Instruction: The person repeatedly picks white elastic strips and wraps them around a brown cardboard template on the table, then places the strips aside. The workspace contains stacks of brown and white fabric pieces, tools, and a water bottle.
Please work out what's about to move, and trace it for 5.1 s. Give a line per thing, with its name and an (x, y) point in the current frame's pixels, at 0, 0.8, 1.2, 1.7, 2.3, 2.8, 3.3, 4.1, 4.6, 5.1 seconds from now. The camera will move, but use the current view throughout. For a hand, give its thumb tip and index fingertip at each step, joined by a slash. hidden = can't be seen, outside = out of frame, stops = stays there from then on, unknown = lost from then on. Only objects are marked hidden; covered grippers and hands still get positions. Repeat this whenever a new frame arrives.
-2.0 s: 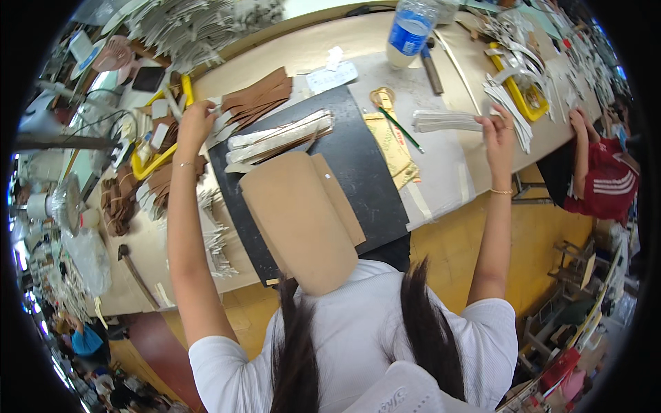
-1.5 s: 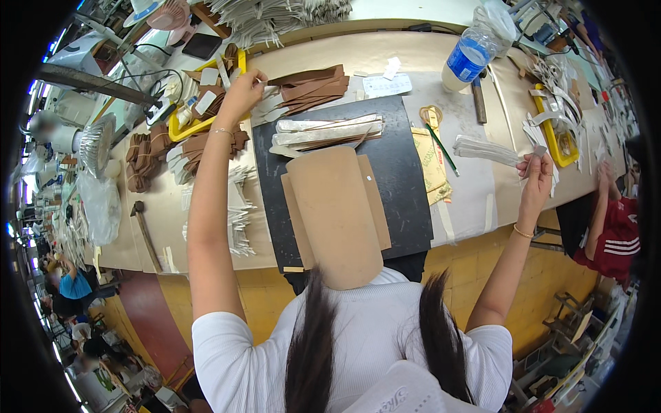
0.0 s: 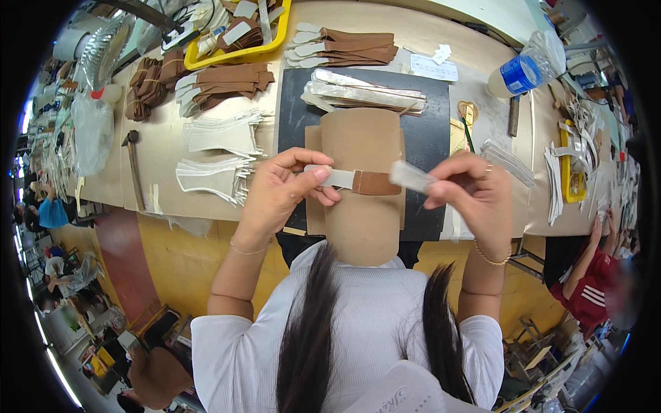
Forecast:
brown strap with grey tab: (370, 183) (357, 181) (359, 180) (365, 179) (367, 182) (368, 185) (364, 194) (355, 198) (363, 184) (355, 189)
white elastic strip: (418, 180) (361, 189) (361, 189) (372, 192) (369, 197) (368, 203) (354, 209) (340, 213) (354, 194) (342, 204)
left hand: (323, 171)/(326, 159) (320, 192)/(328, 171) (319, 191)/(328, 171) (316, 190)/(322, 174) (318, 187)/(314, 164) (292, 188)/(286, 157) (298, 185)/(290, 153) (304, 183)/(294, 150) (298, 182)/(285, 151) (307, 182)/(294, 152)
right hand: (434, 185)/(433, 176) (355, 186)/(367, 187) (358, 187)/(369, 186) (376, 186)/(388, 184) (377, 188)/(399, 183) (411, 201)/(429, 197) (402, 186)/(410, 196) (385, 179)/(398, 180) (294, 260)/(291, 190) (386, 247)/(394, 179)

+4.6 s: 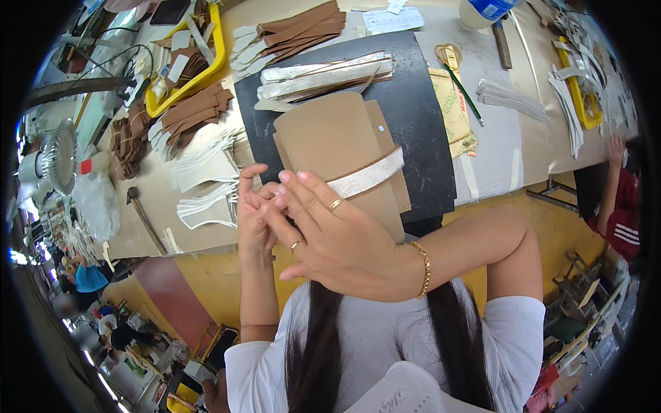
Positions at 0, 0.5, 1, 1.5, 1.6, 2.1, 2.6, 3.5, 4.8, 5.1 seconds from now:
brown strap with grey tab: (346, 179) (337, 188) (348, 175) (344, 150) (340, 104) (321, 83) (321, 94) hidden hidden hidden
white elastic strip: (349, 185) (339, 195) (350, 182) (347, 143) (343, 97) (322, 77) (321, 91) (326, 88) stops
brown strap with grey tab: hidden hidden hidden hidden hidden hidden hidden (296, 42) (348, 186) (340, 188)
white elastic strip: hidden hidden hidden hidden hidden hidden hidden (503, 100) (520, 100) (361, 185)
left hand: (281, 196)/(260, 168) (291, 192)/(271, 165) (283, 183)/(281, 166) (260, 155)/(261, 138) (253, 124)/(255, 108) (268, 95)/(268, 86) (266, 93)/(267, 87) (259, 57)/(254, 54) (294, 198)/(293, 177) (277, 192)/(291, 178)
right hand: (293, 281)/(265, 217) (383, 246)/(371, 170) (434, 154)/(410, 119) (480, 94)/(432, 70) (471, 64)/(428, 44) (394, 78)/(380, 60) (372, 89)/(379, 87) (508, 93)/(510, 88) (547, 102)/(547, 86) (378, 174)/(382, 170)

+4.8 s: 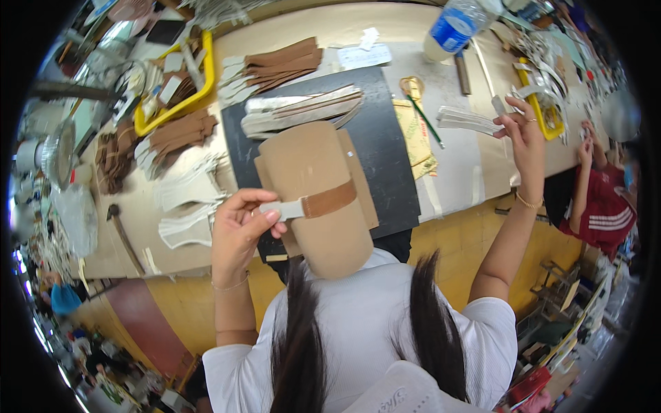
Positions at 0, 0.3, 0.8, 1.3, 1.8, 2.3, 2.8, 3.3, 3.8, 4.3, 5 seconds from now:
brown strap with grey tab: (322, 202) (315, 202) (289, 207) (288, 210) (316, 199) (318, 200) (327, 199) (322, 208) (316, 212) (315, 198) (329, 184)
white elastic strip: (477, 121) (336, 196) (289, 215) (288, 217) (320, 207) (322, 210) (330, 210) (324, 217) (317, 221) (315, 205) (331, 189)
left hand: (274, 213)/(273, 195) (260, 205)/(273, 195) (277, 224)/(278, 200) (277, 226)/(280, 201) (271, 219)/(267, 196) (276, 217)/(262, 193) (266, 219)/(250, 192) (263, 218)/(246, 191) (268, 216)/(249, 191) (264, 216)/(246, 189) (264, 211)/(243, 186)
right hand: (503, 119)/(502, 106) (349, 187)/(352, 184) (293, 213)/(305, 206) (294, 216)/(306, 204) (333, 206)/(330, 184) (334, 202)/(341, 181) (357, 206)/(360, 173) (365, 189)/(370, 164) (348, 190)/(363, 168) (372, 208)/(365, 164) (294, 275)/(276, 212)

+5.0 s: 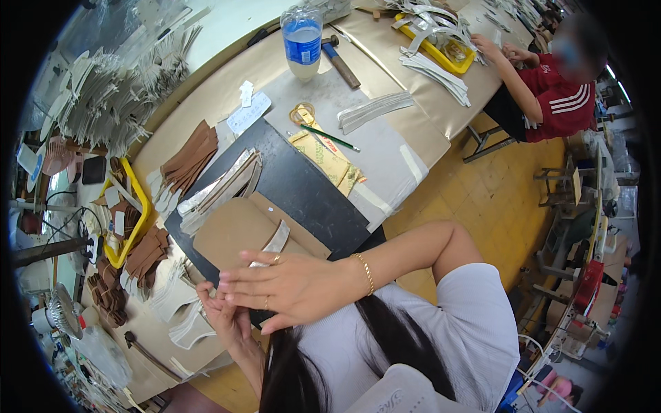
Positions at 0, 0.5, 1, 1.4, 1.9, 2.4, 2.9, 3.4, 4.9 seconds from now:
brown strap with grey tab: (266, 246) (263, 263) (267, 268) (242, 244) (224, 197) hidden hidden hidden hidden
white elastic strip: (273, 248) (269, 267) (271, 273) (240, 237) (223, 192) (221, 195) (221, 195) (221, 195) hidden
brown strap with grey tab: hidden hidden hidden hidden hidden hidden (137, 259) (140, 252) (272, 252)
white elastic strip: hidden hidden hidden hidden hidden (371, 110) (368, 110) (385, 104) (257, 279)
left hand: (230, 293)/(207, 279) (236, 292)/(214, 276) (231, 296)/(209, 278) (203, 278)/(196, 263) (186, 231)/(182, 222) (160, 270)/(158, 262) (142, 317)/(141, 312) (127, 266)/(120, 274) (220, 291)/(235, 280)
right hand: (270, 335)/(232, 293) (310, 264)/(285, 219) (333, 171)/(297, 175) (308, 159)/(276, 153) (263, 154)/(260, 130) (369, 123)/(365, 116) (374, 119)/(368, 116) (413, 89)/(411, 84) (268, 260)/(278, 253)

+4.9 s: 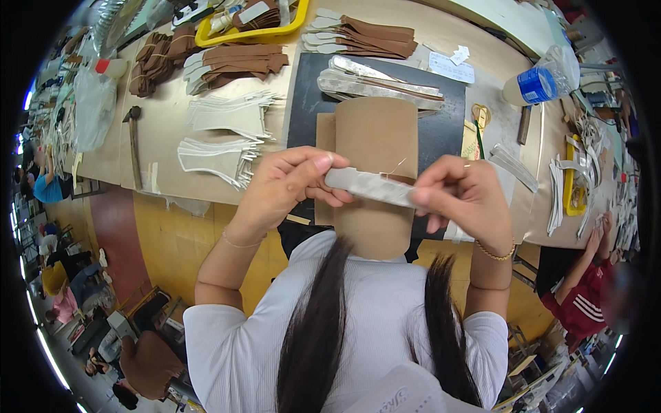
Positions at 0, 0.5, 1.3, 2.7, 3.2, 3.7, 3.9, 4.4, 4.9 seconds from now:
brown strap with grey tab: (398, 179) (383, 177) (388, 178) (372, 170) (352, 170) (384, 168) (391, 167) (405, 171) (406, 174)
white elastic strip: (382, 189) (369, 186) (386, 190) (387, 166) (373, 173) (376, 189) (375, 192) (365, 196) (357, 195)
left hand: (326, 160)/(343, 164) (333, 172)/(347, 163) (336, 181)/(346, 164) (350, 166)/(348, 137) (328, 169)/(326, 141) (315, 175)/(311, 145) (313, 175)/(309, 142) (309, 174)/(304, 139) (309, 171)/(302, 133)
right hand: (420, 187)/(425, 190) (385, 185)/(395, 190) (399, 190)/(407, 189) (417, 163)/(432, 171) (414, 176)/(426, 173) (417, 192)/(415, 184) (414, 190)/(414, 181) (405, 187)/(411, 174) (408, 184)/(410, 185)

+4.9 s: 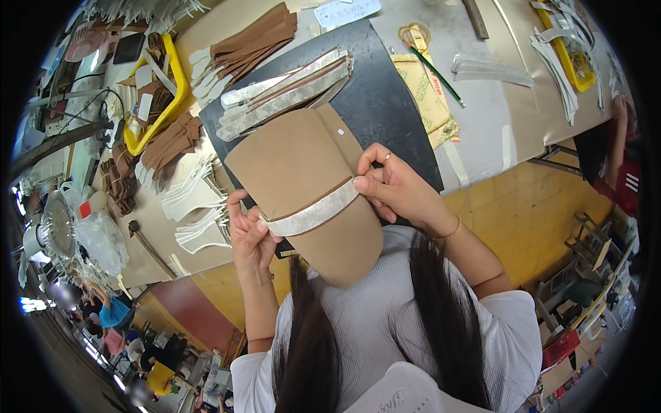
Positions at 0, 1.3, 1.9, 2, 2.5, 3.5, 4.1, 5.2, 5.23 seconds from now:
brown strap with grey tab: (315, 204) (283, 223) (206, 157) (176, 149) (176, 149) (204, 121) hidden hidden hidden
white elastic strip: (318, 214) (321, 202) (279, 89) (281, 87) (281, 87) (304, 51) (296, 79) stops
left hand: (261, 221)/(241, 186) (268, 220)/(250, 189) (217, 123)/(218, 111) (218, 127)/(215, 116) (152, 172)/(152, 167) (243, 95)/(253, 75) (172, 140)/(169, 137) (139, 157)/(133, 158) (137, 155)/(133, 156)
right hand: (358, 180)/(367, 172) (379, 202)/(365, 155) (356, 58)/(352, 46) (378, 57)/(375, 47) (477, 82)/(476, 62) (475, 75)/(474, 60) (481, 81)/(482, 70) (498, 71)/(496, 65) (497, 70)/(494, 64)

